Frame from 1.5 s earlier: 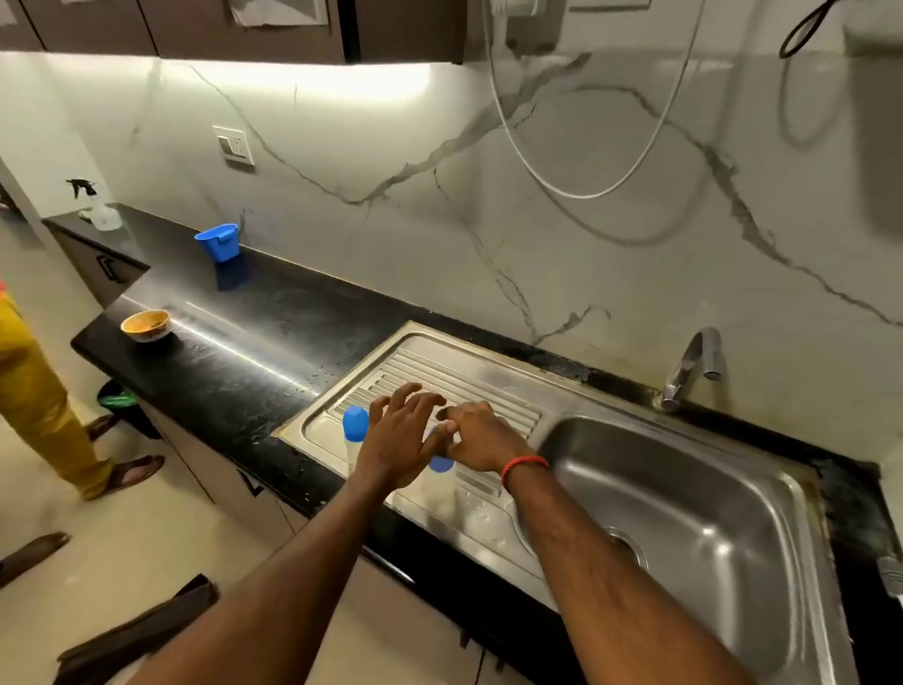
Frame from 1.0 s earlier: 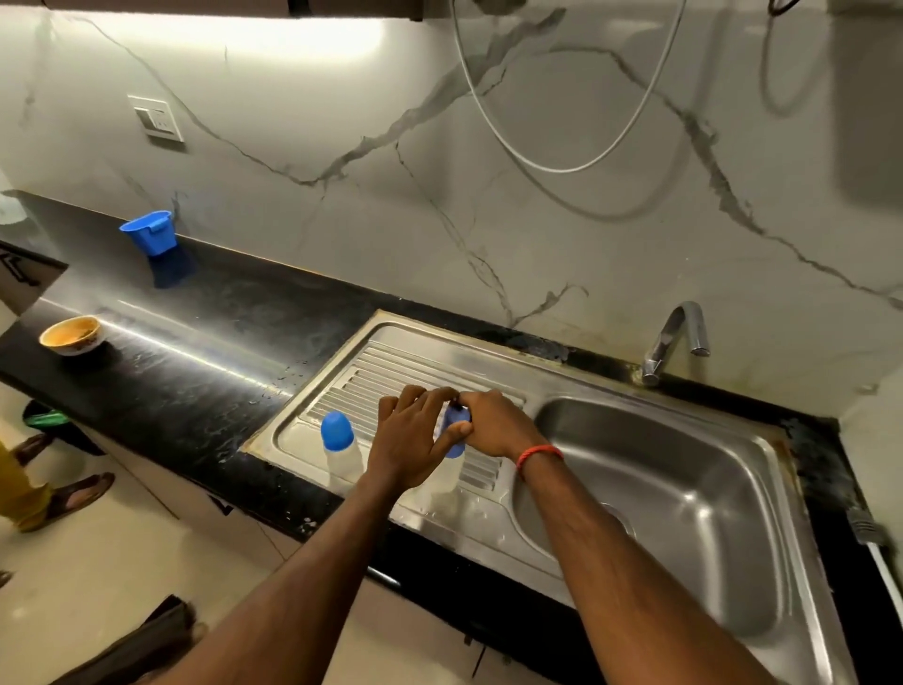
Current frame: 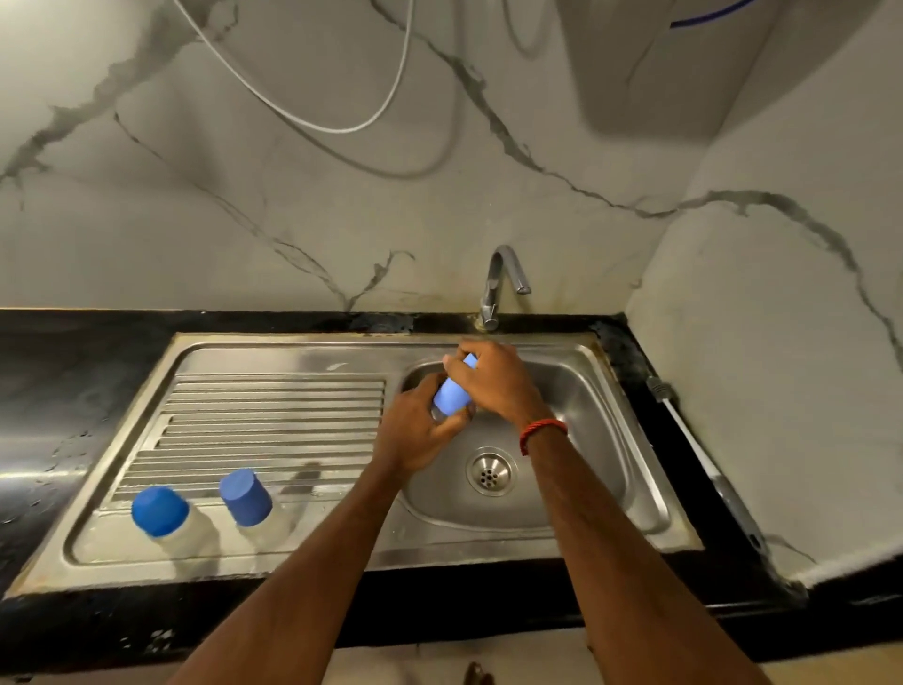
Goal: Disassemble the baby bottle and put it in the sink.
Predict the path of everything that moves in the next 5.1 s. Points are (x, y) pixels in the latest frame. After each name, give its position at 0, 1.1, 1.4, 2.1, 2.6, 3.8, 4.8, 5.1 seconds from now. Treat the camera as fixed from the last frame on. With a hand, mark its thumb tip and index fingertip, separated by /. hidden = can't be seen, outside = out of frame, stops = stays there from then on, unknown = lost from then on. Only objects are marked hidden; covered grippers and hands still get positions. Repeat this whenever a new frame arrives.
clear baby bottle body: (436, 414) (418, 412) (403, 418) (403, 412) (419, 403) (430, 399) (427, 401) (437, 398)
light blue bottle cap: (456, 387) (451, 456) (445, 484) (439, 501) stops
blue screw ring: hidden (429, 395) (417, 404) (417, 398) (433, 387) (440, 380) (464, 353) (461, 362)
clear bottle nipple: hidden (435, 381) (425, 393) (424, 387) (439, 373) (457, 371) (483, 349) (476, 348)
left hand: (473, 404)/(455, 381) (443, 405)/(429, 379) (433, 419)/(415, 392) (431, 412)/(413, 386) (447, 398)/(432, 372) (445, 416)/(446, 398) (451, 399)/(441, 379) (457, 374)/(452, 366)
right hand: (447, 359)/(457, 374) (455, 467)/(441, 453) (451, 505)/(438, 483) (450, 509)/(428, 492) (453, 408)/(448, 403) (437, 396)/(431, 374) (463, 369)/(469, 338) (462, 366)/(468, 347)

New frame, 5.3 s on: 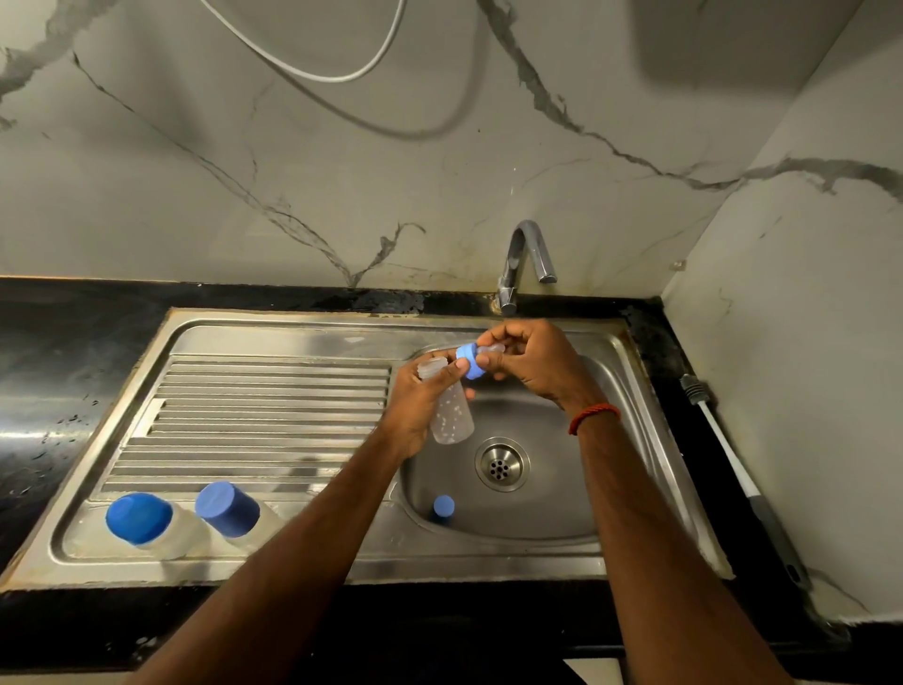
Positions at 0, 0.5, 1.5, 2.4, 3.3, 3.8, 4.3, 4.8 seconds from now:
clear baby bottle body: (447, 403) (454, 397) (461, 395) (462, 394) (466, 405) (461, 408) (459, 414) (454, 426)
blue screw ring: (470, 360) (463, 354) (471, 352) (473, 346) (530, 354) (540, 369) (511, 441) (497, 479)
clear bottle nipple: (491, 352) (479, 345) (483, 342) (485, 340) (481, 355) (490, 369) (487, 460) (484, 502)
left hand: (466, 365)/(463, 355) (455, 348)/(465, 348) (460, 342)/(474, 343) (460, 335)/(474, 340) (479, 353)/(483, 358) (432, 342)/(477, 367) (472, 398)/(464, 384) (473, 422)/(458, 401)
right hand: (481, 357)/(482, 343) (474, 343)/(476, 335) (482, 338)/(479, 332) (474, 363)/(476, 327) (486, 356)/(494, 342) (506, 358)/(507, 359) (493, 460)/(492, 458) (489, 501)/(487, 497)

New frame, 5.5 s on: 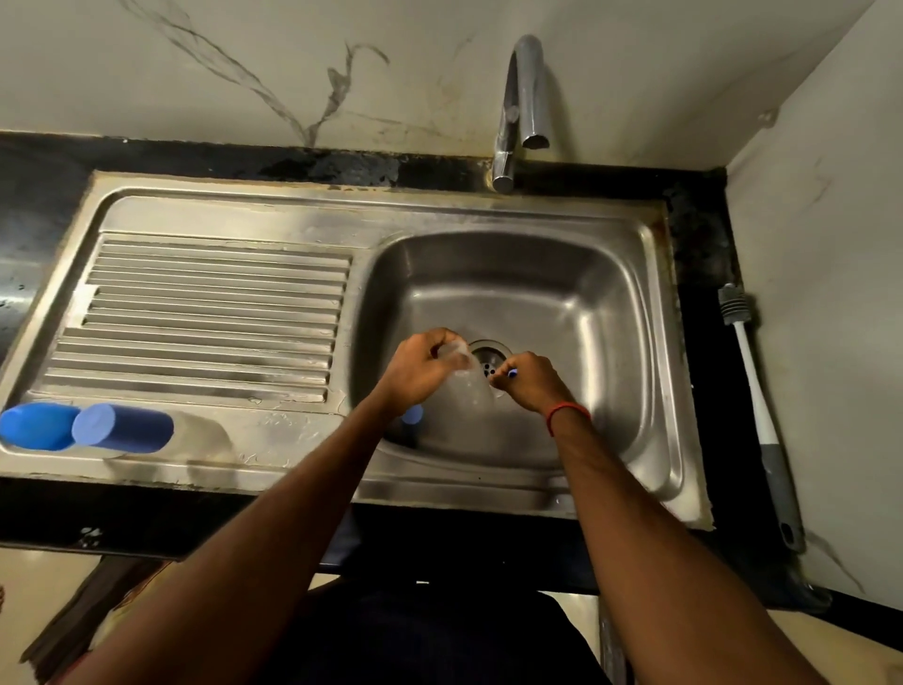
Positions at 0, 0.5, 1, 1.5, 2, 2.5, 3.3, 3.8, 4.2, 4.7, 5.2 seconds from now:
clear baby bottle body: (451, 356) (422, 375) (394, 393) (385, 402) (407, 408) (435, 392) (482, 366) (515, 380) (551, 418) (551, 433) (551, 433)
blue screw ring: (512, 374) (486, 370) (465, 384) (453, 431) stops
clear bottle nipple: (462, 378) (468, 350) (434, 350) (432, 355) (454, 367) (495, 411) (501, 437) stops
left hand: (469, 356)/(466, 355) (479, 367)/(462, 345) (438, 362)/(431, 343) (438, 372)/(433, 348) (463, 383)/(456, 360) (459, 372)/(451, 346) (494, 385)/(488, 339) (525, 381)/(513, 340) (516, 376)/(512, 355) (511, 381)/(510, 362) (470, 333)/(448, 283)
right hand: (489, 380)/(492, 385) (466, 340)/(471, 364) (467, 399)/(453, 390) (458, 435)/(451, 419) (467, 329)/(464, 344) (505, 404)/(497, 399) (501, 386)/(494, 355) (511, 397)/(508, 352) (558, 444)/(546, 403) (588, 442)/(546, 392) (457, 338)/(463, 293)

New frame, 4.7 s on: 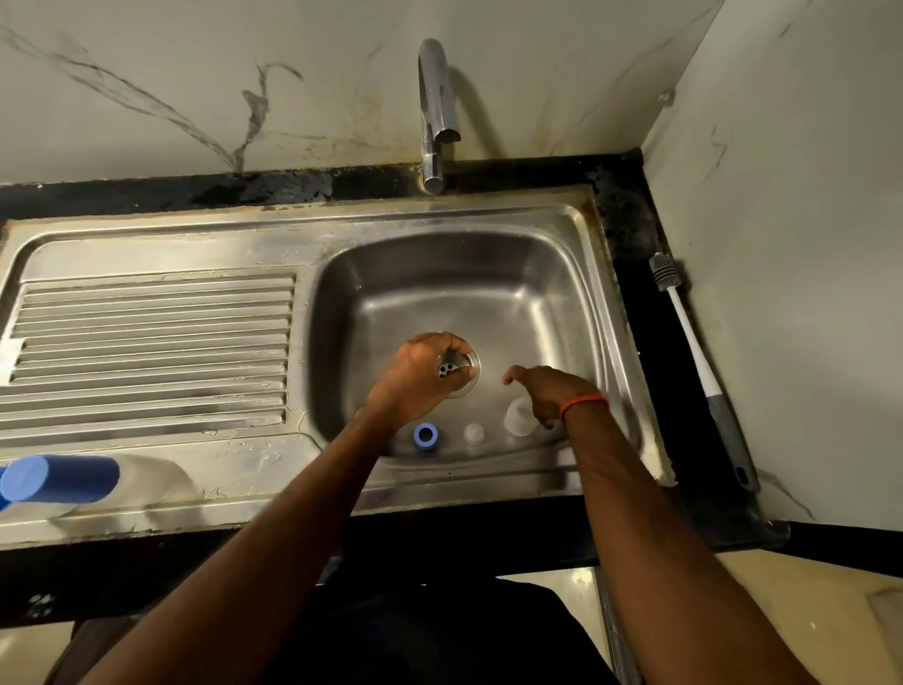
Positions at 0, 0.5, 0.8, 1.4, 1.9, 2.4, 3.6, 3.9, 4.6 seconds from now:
clear baby bottle body: (141, 479) (141, 479) (141, 479) (141, 479) (142, 461) (191, 370) (316, 327) (308, 336) (303, 347)
light blue bottle cap: (56, 479) (56, 479) (56, 479) (56, 479) (64, 445) (126, 359) (387, 327) (378, 356) (374, 380)
blue screw ring: hidden hidden hidden hidden hidden hidden (297, 312) (299, 321) (301, 332)
clear bottle nipple: hidden hidden hidden hidden hidden hidden (310, 292) (314, 304) (315, 314)
left hand: (468, 373)/(465, 355) (416, 328)/(389, 284) (302, 325)/(271, 277) outside outside/(1, 375) (153, 403)/(145, 361) (318, 329)/(307, 304) (325, 339)/(305, 303) (327, 351)/(306, 313)
right hand: (553, 422)/(508, 381) (406, 337)/(407, 292) (295, 332)/(281, 277) outside (23, 476)/(29, 435) (69, 352)/(107, 333) (388, 330)/(381, 318) (398, 368)/(384, 347) (386, 387)/(362, 365)

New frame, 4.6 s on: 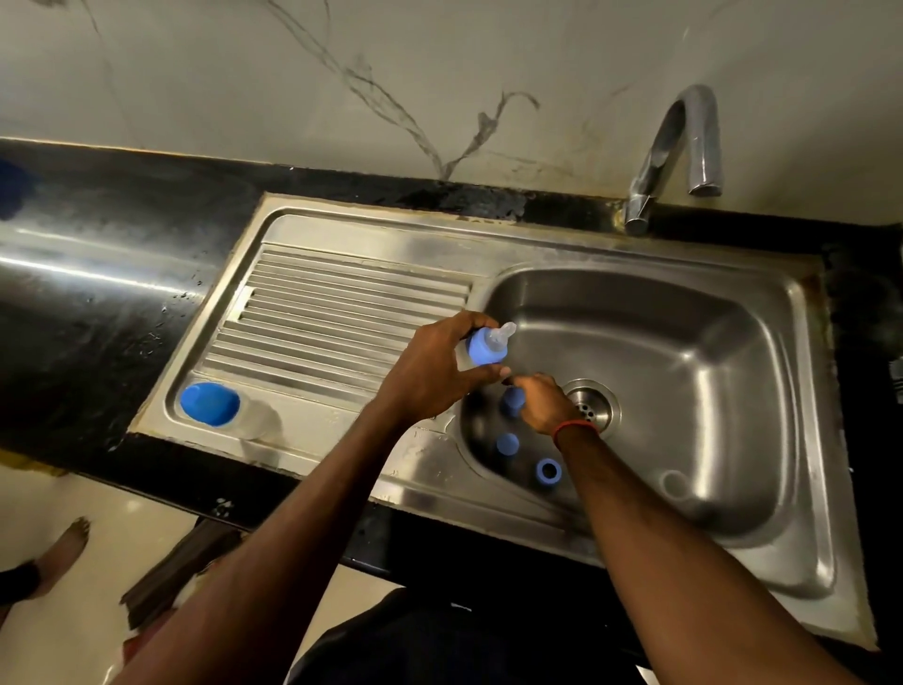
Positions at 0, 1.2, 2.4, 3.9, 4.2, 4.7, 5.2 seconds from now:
clear baby bottle body: (466, 354) (465, 367) (512, 338) (528, 353) (509, 357) (535, 342) (542, 349)
light blue bottle cap: (514, 401) (510, 410) (505, 418) stops
blue screw ring: (485, 346) (484, 361) (531, 326) (549, 359) (590, 325) (568, 319) (571, 321)
clear bottle nipple: (502, 333) (499, 347) (555, 303) (581, 351) (623, 322) (603, 317) (598, 315)
left hand: (504, 371)/(492, 329) (504, 384)/(494, 342) (562, 361)/(537, 301) (542, 397)/(544, 358) (550, 368)/(540, 346) (567, 320)/(567, 308) (568, 317)/(576, 314)
right hand: (521, 411)/(503, 382) (515, 419)/(500, 401) (534, 311)/(544, 301) (540, 366)/(546, 346) (586, 354)/(584, 323) (592, 325)/(596, 299) (593, 320)/(595, 298)

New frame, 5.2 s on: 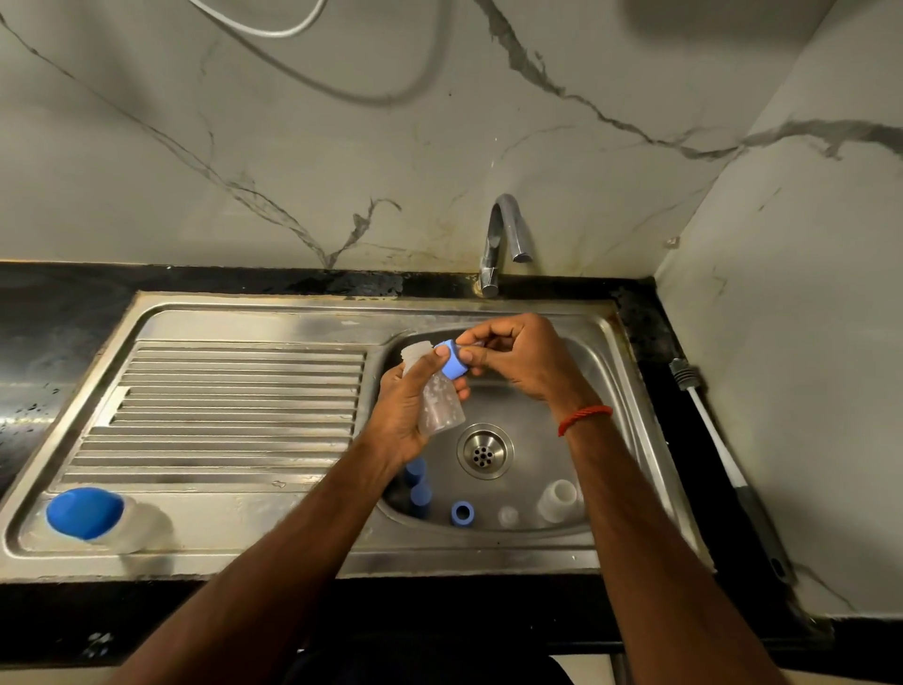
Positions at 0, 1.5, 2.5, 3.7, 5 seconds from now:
clear baby bottle body: (435, 391) (442, 396) (425, 402) (399, 407) (421, 406)
blue screw ring: (451, 359) (463, 355) (458, 360) (453, 435) (446, 478)
clear bottle nipple: (470, 350) (473, 345) (447, 369) (427, 372) (448, 378)
left hand: (448, 355)/(454, 354) (455, 350)/(479, 351) (441, 372)/(442, 359) (416, 372)/(419, 366) (439, 375)/(438, 374)
right hand: (466, 354)/(465, 338) (456, 375)/(454, 324) (457, 372)/(455, 338) (455, 445)/(448, 428) (463, 435)/(467, 427)

